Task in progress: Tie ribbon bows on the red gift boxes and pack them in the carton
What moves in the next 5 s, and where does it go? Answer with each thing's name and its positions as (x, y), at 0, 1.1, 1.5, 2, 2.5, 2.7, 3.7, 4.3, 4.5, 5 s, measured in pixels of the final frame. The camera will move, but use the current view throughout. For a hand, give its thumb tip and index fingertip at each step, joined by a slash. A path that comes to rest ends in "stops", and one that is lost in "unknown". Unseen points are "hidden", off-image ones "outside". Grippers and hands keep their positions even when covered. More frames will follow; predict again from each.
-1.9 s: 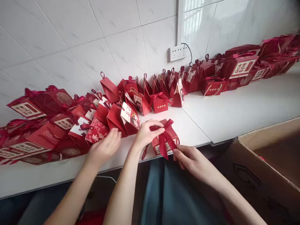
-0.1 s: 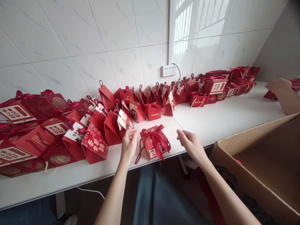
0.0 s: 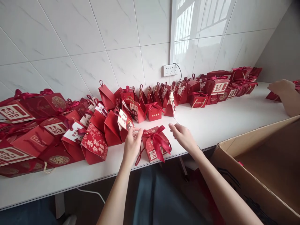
left hand: (142, 129)/(140, 131) (141, 136)/(137, 147) (138, 140)/(137, 149) (141, 141)/(142, 138) (142, 140)/(142, 143) (142, 140)/(140, 148) (141, 138)/(138, 147) (142, 139)/(140, 146) (140, 139)/(142, 143) (143, 138)/(144, 142)
right hand: (170, 123)/(174, 134) (160, 127)/(165, 138) (160, 130)/(167, 142) (161, 131)/(167, 141) (160, 132)/(166, 142) stops

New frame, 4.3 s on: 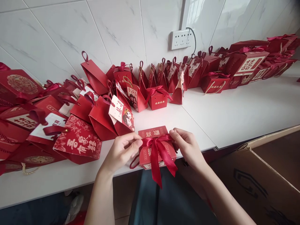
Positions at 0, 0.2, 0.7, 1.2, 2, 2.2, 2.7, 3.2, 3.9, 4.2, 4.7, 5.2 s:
red gift box with ribbon bow and cord handle: (157, 148) (156, 148) (156, 149) (156, 149) (157, 149) (157, 149) (157, 149) (154, 146) (156, 149) (158, 150) (159, 151) (195, 168)
left hand: (143, 140)/(141, 148) (140, 140)/(143, 144) (145, 139)/(146, 144) (133, 136)/(131, 141) (139, 139)/(134, 154) (140, 140)/(133, 156) (141, 138)/(134, 155) (141, 139)/(135, 154) (150, 162)/(141, 162) (144, 162)/(141, 179) (132, 181)/(130, 175) (180, 191)/(178, 206)
right hand: (169, 129)/(178, 144) (169, 130)/(178, 144) (168, 130)/(176, 145) (169, 129)/(175, 145) (171, 129)/(175, 144) (172, 130)/(177, 144) (182, 131)/(178, 133) (158, 159)/(152, 156) (178, 170)/(171, 162) (171, 168)/(170, 121) (168, 167)/(170, 122) (190, 183)/(252, 147)

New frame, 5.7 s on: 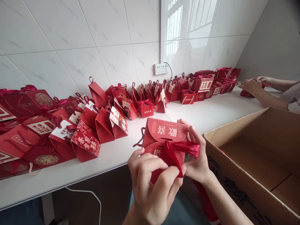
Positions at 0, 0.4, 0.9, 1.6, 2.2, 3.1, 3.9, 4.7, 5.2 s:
red gift box with ribbon bow and cord handle: (164, 144) (174, 139) (190, 138) (185, 139) (181, 142) (186, 145) (188, 148) (269, 144) (246, 142)
left hand: (175, 165)/(178, 171) (181, 155)/(185, 162) (198, 154)/(204, 160) (191, 161)/(199, 166) (187, 166)/(194, 171) (192, 169)/(200, 175) (187, 168)/(193, 175) (199, 159)/(193, 165) (194, 165)/(191, 152)
right hand: (167, 163)/(191, 128) (173, 158)/(201, 121) (189, 156)/(224, 126) (185, 160)/(220, 129) (182, 164)/(213, 133) (185, 166)/(219, 135) (188, 168)/(220, 138) (299, 148)/(251, 138) (265, 142)/(228, 139)

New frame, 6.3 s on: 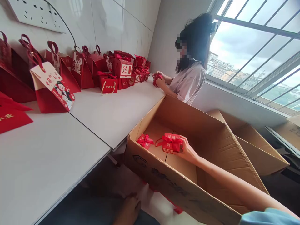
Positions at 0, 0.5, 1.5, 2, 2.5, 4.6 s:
red gift box with ribbon bow and cord handle: (172, 143) (161, 156) hidden hidden hidden hidden
right hand: (173, 153)/(176, 141) (167, 165)/(166, 153) (142, 134)/(139, 135) (77, 212)/(43, 212) (83, 208)/(33, 210) outside

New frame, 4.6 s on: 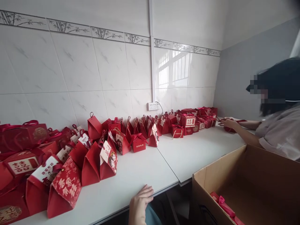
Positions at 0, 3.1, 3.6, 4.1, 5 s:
red gift box with ribbon bow and cord handle: (5, 178) outside outside (92, 160) (138, 163)

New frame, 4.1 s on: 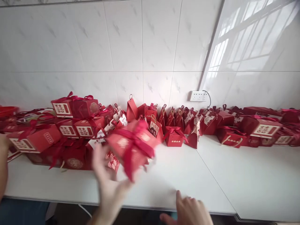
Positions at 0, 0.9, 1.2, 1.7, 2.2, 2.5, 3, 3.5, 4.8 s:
red gift box with ribbon bow and cord handle: (133, 146) (173, 158) stops
left hand: (149, 169)/(111, 144) (164, 141)/(165, 139) (169, 147)/(165, 140) (168, 148)/(167, 142) (166, 147)/(168, 147) (163, 144)/(163, 147) (164, 145)/(163, 148) unknown
right hand: (167, 203)/(178, 193) (176, 148)/(173, 146) (175, 144)/(181, 151) (182, 150)/(191, 154) (212, 132)/(215, 141) (220, 132)/(216, 141) (198, 132)/(197, 141) (181, 145)/(183, 149) (184, 148)/(190, 152)

